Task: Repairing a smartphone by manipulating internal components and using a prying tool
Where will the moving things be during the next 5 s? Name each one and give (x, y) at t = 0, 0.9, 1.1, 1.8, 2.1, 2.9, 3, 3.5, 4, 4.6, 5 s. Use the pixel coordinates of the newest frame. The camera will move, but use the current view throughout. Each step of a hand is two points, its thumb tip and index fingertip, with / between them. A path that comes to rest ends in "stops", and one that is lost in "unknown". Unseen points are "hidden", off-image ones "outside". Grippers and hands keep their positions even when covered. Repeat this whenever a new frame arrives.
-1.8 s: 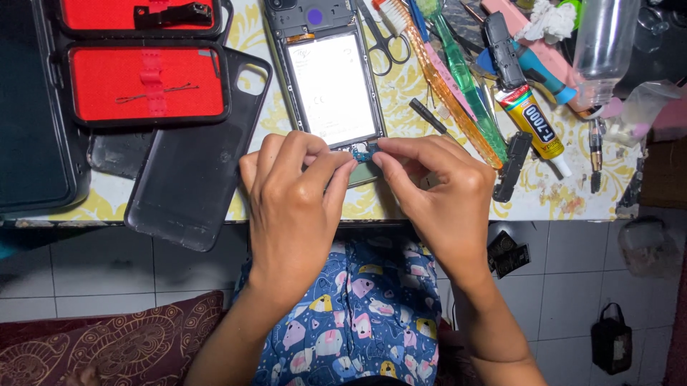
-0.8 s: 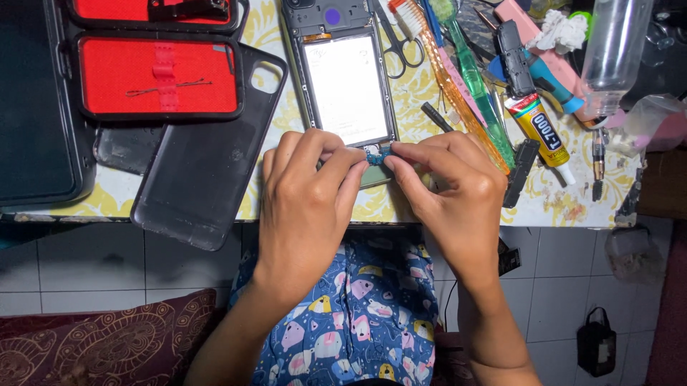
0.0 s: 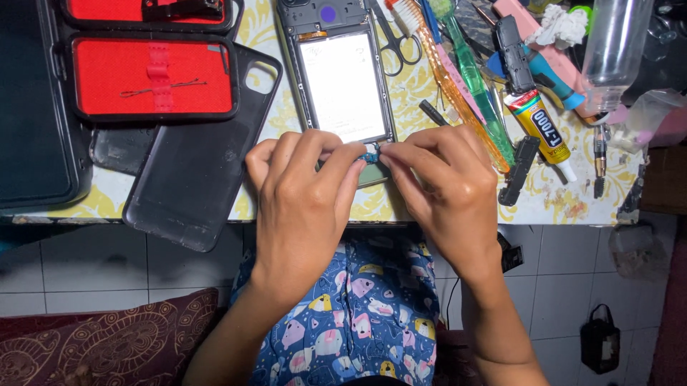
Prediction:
left hand: (362, 163)/(365, 154) (365, 166)/(364, 160) (364, 165)/(363, 159) (365, 167)/(365, 161) (365, 166)/(367, 161) (371, 163)/(381, 156) (378, 154)/(391, 149) (393, 169)/(400, 170) (377, 166)/(383, 170) (347, 169)/(372, 159) (350, 170)/(362, 158)
right hand: (388, 154)/(387, 145) (383, 156)/(384, 154) (391, 168)/(381, 151) (395, 179)/(379, 150) (394, 191)/(379, 158) (411, 254)/(407, 247) (410, 238)/(411, 244) (403, 208)/(415, 192) (417, 221)/(439, 193) (437, 291)/(429, 280) (447, 141)/(458, 127)

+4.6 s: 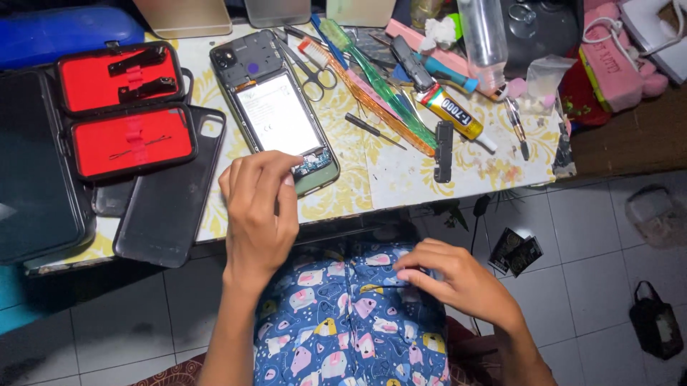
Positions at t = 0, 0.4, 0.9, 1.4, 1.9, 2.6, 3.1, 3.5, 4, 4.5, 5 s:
small black screwdriver: (374, 131) (374, 131) (388, 149) (366, 153) (359, 154) (359, 157) (356, 161) (354, 163) (373, 152) stops
left hand: (283, 173)/(300, 160) (288, 174)/(295, 162) (287, 170)/(295, 157) (295, 173)/(301, 159) (294, 171)/(299, 163) (286, 170)/(294, 165) (271, 177)/(281, 163) (282, 177)/(291, 159) (299, 178)/(305, 155) (300, 185)/(312, 156) (300, 183)/(311, 156)
right hand: (402, 269)/(394, 262) (364, 137)/(368, 124) (369, 141)/(384, 131) (349, 144)/(359, 135) (341, 145)/(353, 138) (339, 146)/(349, 139) (337, 153)/(348, 144) (335, 157)/(342, 150) (352, 143)/(364, 138) (349, 145)/(360, 140) (345, 147)/(356, 142)

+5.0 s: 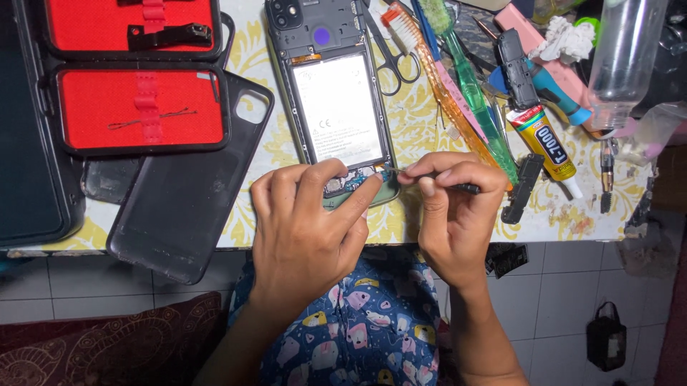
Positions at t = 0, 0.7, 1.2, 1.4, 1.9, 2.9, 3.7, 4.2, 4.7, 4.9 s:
small black screwdriver: (438, 179) (442, 180) (457, 209) (441, 173) (439, 167) (441, 159) (463, 179) (455, 180) (437, 183) (438, 180)
left hand: (355, 207)/(377, 179) (361, 202)/(376, 173) (360, 201)/(377, 172) (361, 202)/(377, 172) (357, 210)/(378, 181) (365, 206)/(377, 175) (366, 205)/(379, 176) (354, 207)/(355, 186) (350, 206)/(361, 199) (351, 206)/(361, 198)
right hand: (429, 181)/(448, 181) (435, 181)/(453, 181) (422, 181)/(431, 180) (429, 187)/(396, 170) (419, 182)/(387, 165) (398, 186)/(391, 163) (447, 172)/(442, 144) (440, 176)/(458, 171) (428, 178)/(440, 177) (428, 176)/(441, 175)

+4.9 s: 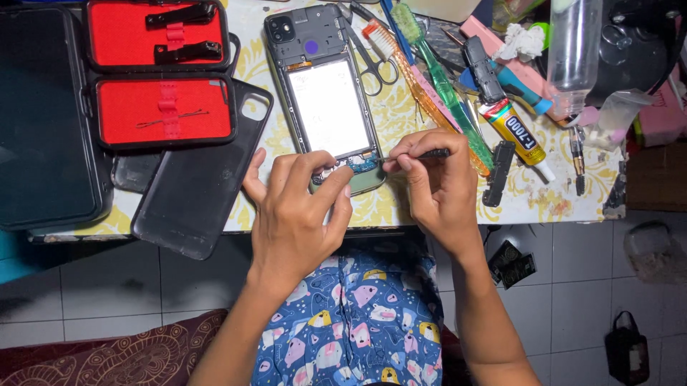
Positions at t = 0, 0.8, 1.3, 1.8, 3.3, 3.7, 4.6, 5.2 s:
small blue circuit board: (360, 163) (360, 163) (360, 163) (360, 163) (361, 180) (357, 171) (373, 184) (433, 120)
opened smartphone with exposed battery: (323, 93) (323, 93) (323, 93) (323, 93) (347, 105) (360, 84) (389, 97) (498, 23)
small black screwdriver: (413, 157) (479, 168) hidden hidden (424, 159) stops
left hand: (342, 187)/(350, 179) (338, 191)/(344, 168) (358, 198)/(325, 142) (354, 200)/(311, 133) (345, 205)/(297, 130) (346, 198)/(296, 132) (325, 152)/(325, 142) (313, 163)/(312, 146)
right hand: (406, 156)/(416, 153) (468, 155)/(471, 157) (415, 143)/(400, 132) (348, 36)/(345, 7) outside/(372, 9) outside outside outside

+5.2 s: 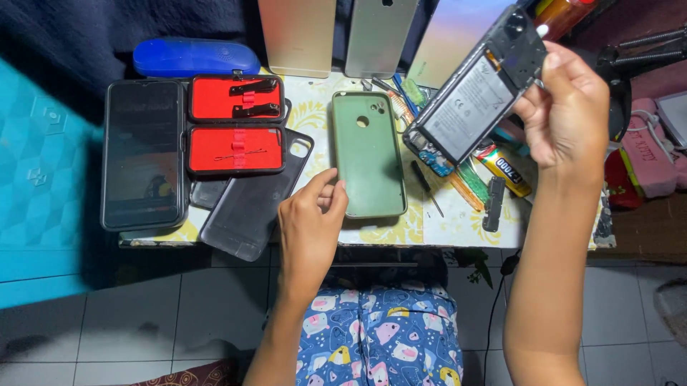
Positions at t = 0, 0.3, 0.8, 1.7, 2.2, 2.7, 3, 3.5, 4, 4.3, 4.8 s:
small blue circuit board: (434, 160) (445, 160) (434, 173) (375, 237) (382, 231) (386, 217) (383, 222) stops
opened smartphone with exposed battery: (477, 91) (491, 99) (477, 110) (376, 172) (378, 166) (372, 150) (370, 156) stops
green phone case: (368, 154) (350, 170) (243, 124) (256, 112) stops
black plastic speaker cover: (494, 204) (494, 204) (494, 204) (494, 204) (494, 204) (501, 200) (506, 194) (512, 192) (502, 186) (500, 185) (509, 187)
left hand: (341, 187)/(340, 175) (320, 206)/(316, 190) (243, 166)/(232, 157) (333, 182)/(365, 165) (341, 174)/(371, 157) (353, 165)/(368, 147) (352, 169)/(362, 151) stops
right hand: (547, 54)/(541, 50) (565, 67)/(559, 65) (546, 76)/(541, 71) (413, 108)/(402, 104) (526, 200)/(524, 189) (506, 217)/(525, 214) (522, 208)/(526, 202) (524, 210)/(542, 196) (506, 212)/(528, 197) (507, 209)/(527, 197) (519, 209)/(540, 197)

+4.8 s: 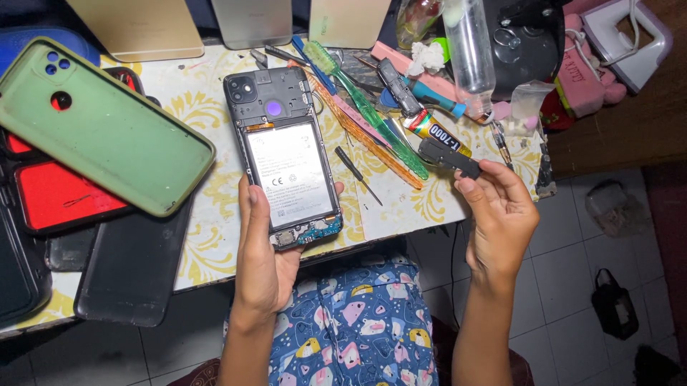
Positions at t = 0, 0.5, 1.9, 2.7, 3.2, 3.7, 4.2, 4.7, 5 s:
opened smartphone with exposed battery: (282, 158) (282, 155) (276, 152) (278, 156) (278, 158) (269, 153) (269, 150) (279, 150) (281, 144)
black plastic speaker cover: (449, 158) (429, 174) (316, 231) (430, 160) stops
black plastic speaker cover: (398, 87) (398, 87) (398, 87) (398, 87) (398, 83) (359, 201) (321, 230) (319, 227) (325, 223)
left hand: (258, 191)/(271, 157) (254, 189)/(275, 160) (241, 190)/(276, 156) (245, 191)/(270, 153) (245, 193)/(273, 157) (237, 197)/(265, 154) (247, 195)/(271, 161) (269, 201)/(278, 160) (305, 237)/(273, 163)
right hand: (461, 180)/(482, 163) (445, 196)/(464, 175) (353, 232)/(354, 213) (460, 144)/(461, 137) (406, 109)/(418, 104) (388, 204)/(397, 177) (354, 223)/(357, 209) (351, 220)/(354, 205) (350, 213)/(353, 199)

